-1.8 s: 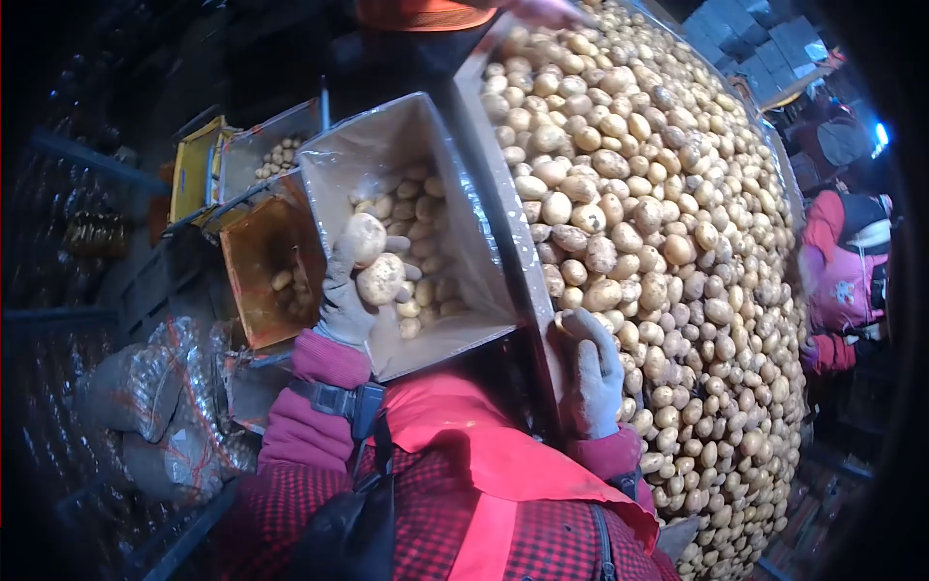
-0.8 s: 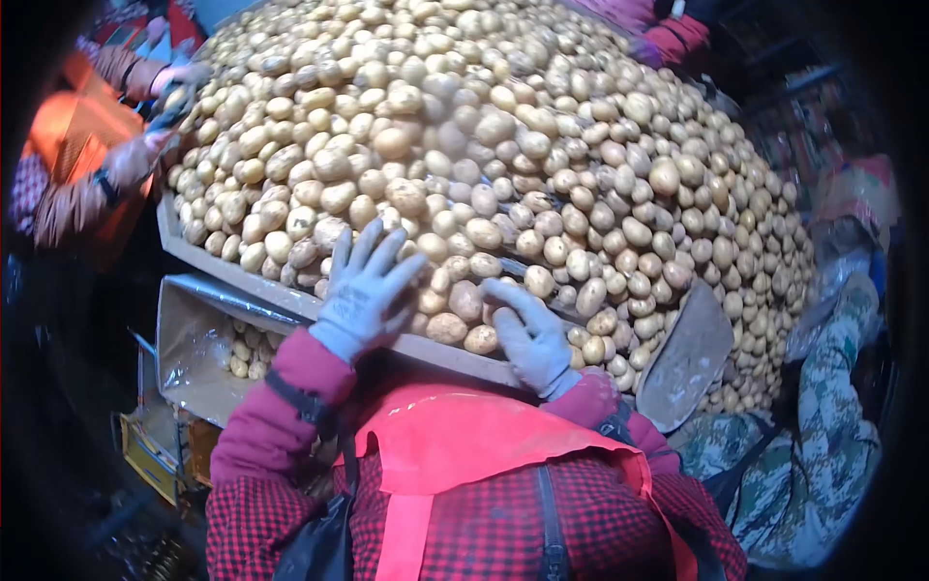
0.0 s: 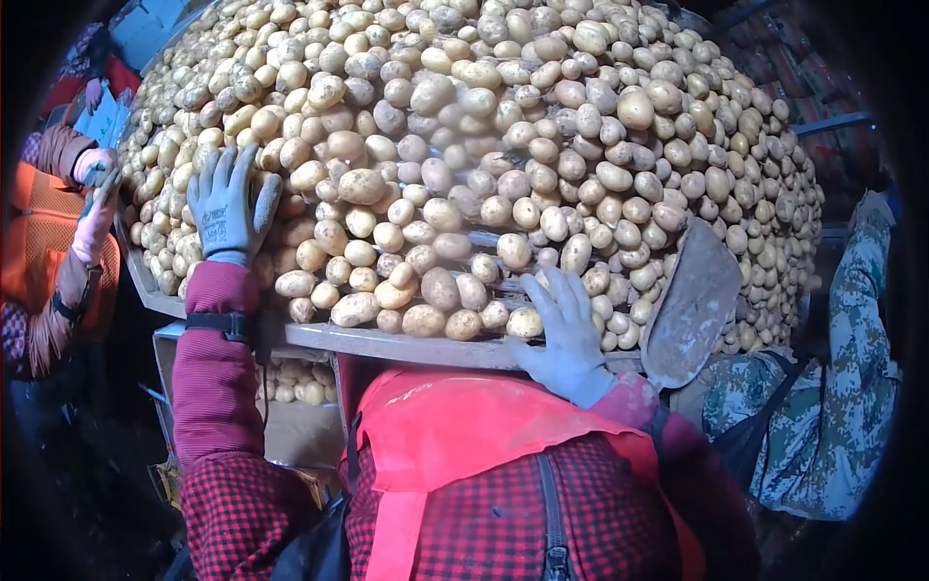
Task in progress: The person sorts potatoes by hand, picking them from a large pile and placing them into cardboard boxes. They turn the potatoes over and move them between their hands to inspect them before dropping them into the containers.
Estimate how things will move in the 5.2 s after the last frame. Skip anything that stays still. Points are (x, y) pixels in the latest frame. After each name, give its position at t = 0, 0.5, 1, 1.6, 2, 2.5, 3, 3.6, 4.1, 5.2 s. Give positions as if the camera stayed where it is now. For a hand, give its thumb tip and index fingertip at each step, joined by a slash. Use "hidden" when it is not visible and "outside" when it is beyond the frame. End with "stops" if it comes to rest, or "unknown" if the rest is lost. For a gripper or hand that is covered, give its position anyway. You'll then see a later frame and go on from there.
blemished potato: hidden hidden hidden hidden hidden (414, 243) (262, 352) (255, 484) hidden hidden
left hand: (269, 180)/(250, 145) (272, 182)/(254, 147) (268, 184)/(252, 146) (270, 181)/(249, 146) (269, 183)/(248, 149) (374, 278)/(343, 210) (247, 357)/(261, 324) (254, 488)/(248, 480) (354, 545)/(345, 546) (403, 284)/(401, 274)
right hand: (518, 340)/(528, 280) (453, 282)/(475, 220) (324, 236)/(313, 170) (446, 220)/(442, 197) (437, 215)/(439, 201) (422, 224)/(393, 218) (340, 296)/(329, 278) (336, 289)/(329, 276) (332, 287)/(330, 277) (565, 275)/(546, 254)

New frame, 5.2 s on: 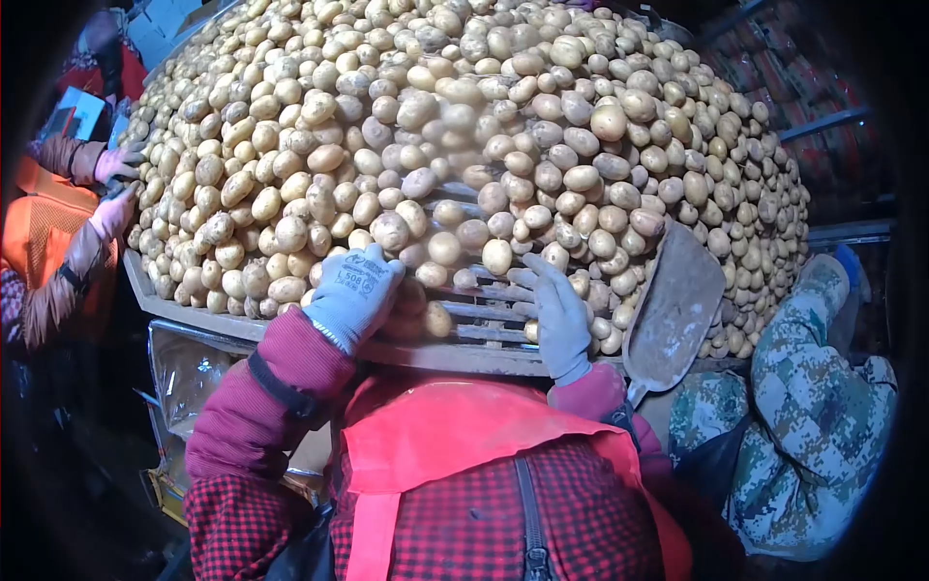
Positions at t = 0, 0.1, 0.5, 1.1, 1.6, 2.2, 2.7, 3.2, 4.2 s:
handful of small potatoes: hidden hidden hidden hidden (526, 292) (536, 263) (517, 264) (519, 262) (503, 264)
left hand: (388, 290)/(386, 280) (387, 288)/(385, 277) (394, 285)/(392, 273) (395, 276)/(394, 256) (508, 223)/(527, 182) (446, 198)/(464, 179) (510, 132)/(540, 90) (439, 176)/(440, 168) (455, 134)/(456, 112)
right hand: (541, 279)/(524, 260) (525, 280)/(512, 259) (452, 306)/(455, 291) (449, 297)/(452, 282) (523, 254)/(496, 245) (550, 219)/(498, 221) (539, 224)/(495, 226) (540, 228)/(499, 221) (532, 226)/(494, 233)

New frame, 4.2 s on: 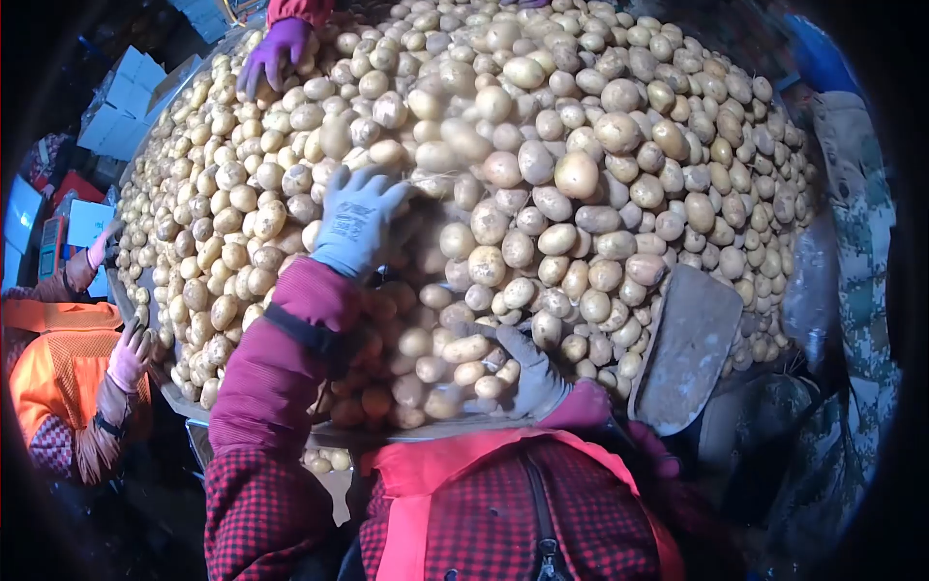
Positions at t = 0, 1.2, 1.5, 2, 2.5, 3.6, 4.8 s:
handful of small potatoes: (480, 365) (471, 369) (472, 368) (477, 369) (477, 366) (478, 358) (472, 382)
left hand: (412, 218)/(407, 192) (364, 237)/(375, 212) (398, 259)/(408, 223) (407, 268)/(405, 230) (413, 304)/(413, 260) (420, 301)/(397, 245) (416, 373)/(413, 353)
right hand: (505, 321)/(469, 329) (487, 331)/(448, 340) (481, 327)/(453, 339) (489, 332)/(459, 340) (495, 322)/(448, 332) (508, 314)/(458, 320) (494, 335)/(452, 342)

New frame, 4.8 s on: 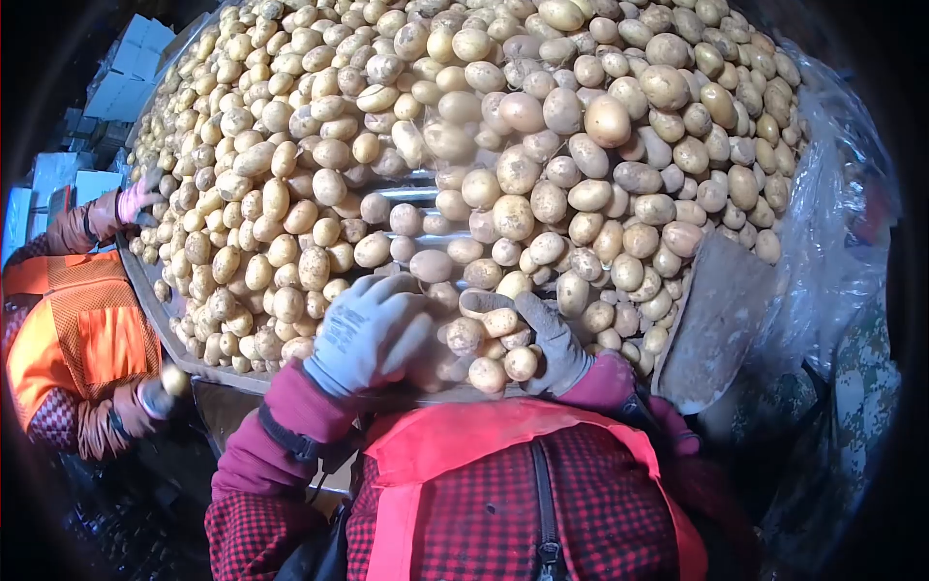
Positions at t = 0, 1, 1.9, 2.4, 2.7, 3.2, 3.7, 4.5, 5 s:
handful of small potatoes: (491, 346) (492, 342) (504, 320) (478, 327) (438, 331) (334, 417) (279, 469) hidden hidden
left hand: (429, 333)/(427, 310) (400, 273)/(405, 253) (425, 212)/(418, 203) (375, 221)/(400, 202) (433, 349)/(405, 299) (298, 438)/(299, 391) (266, 476)/(253, 471) (337, 517)/(324, 521) (341, 531)/(328, 530)
right hand: (518, 295)/(471, 300) (520, 296)/(477, 307) (563, 263)/(487, 266) (493, 329)/(475, 268) (431, 322)/(416, 290) (349, 447)/(315, 380) (262, 444)/(263, 440) (223, 439)/(226, 425) (236, 428)/(213, 422)

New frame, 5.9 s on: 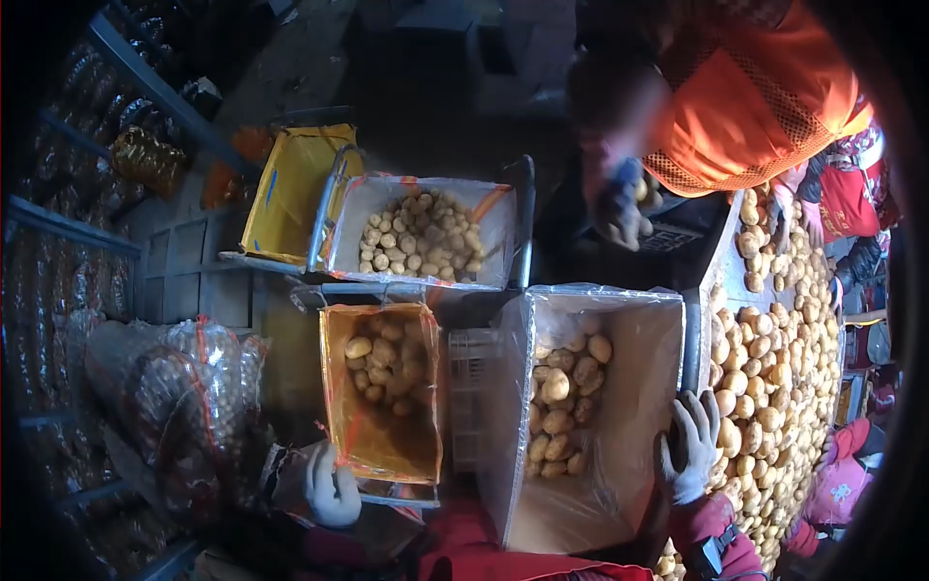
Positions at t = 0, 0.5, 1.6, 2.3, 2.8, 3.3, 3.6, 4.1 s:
left hand: (341, 469)/(333, 448) (343, 215)/(338, 199) (442, 227)/(439, 215) (309, 493)/(297, 468) (294, 429)/(286, 401) (433, 217)/(415, 196) (440, 224)/(424, 207) (405, 249)/(395, 240)

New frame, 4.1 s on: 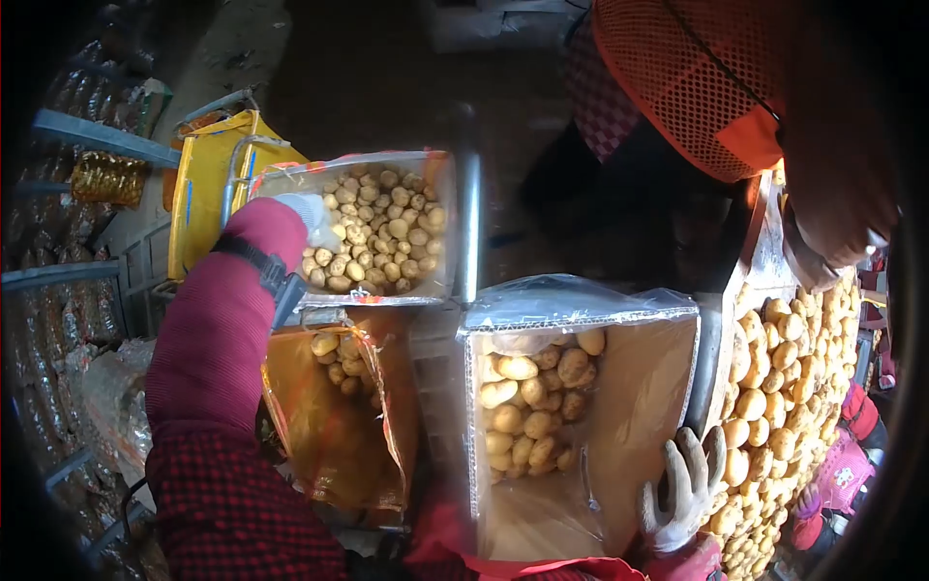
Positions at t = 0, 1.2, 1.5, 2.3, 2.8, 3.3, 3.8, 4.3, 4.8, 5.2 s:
left hand: (333, 247)/(325, 234) outside/(591, 580) outside outside (747, 573)/(765, 569) (783, 536)/(782, 527) (774, 524)/(778, 508) (756, 539)/(769, 524) (761, 517)/(788, 502) (751, 547)/(769, 548)
right hand: (653, 490)/(671, 450) (666, 538)/(698, 526) outside outside/(700, 580) outside/(703, 579) outside (756, 551)/(774, 539) (712, 559)/(742, 547) (700, 572)/(722, 560) outside/(710, 572)

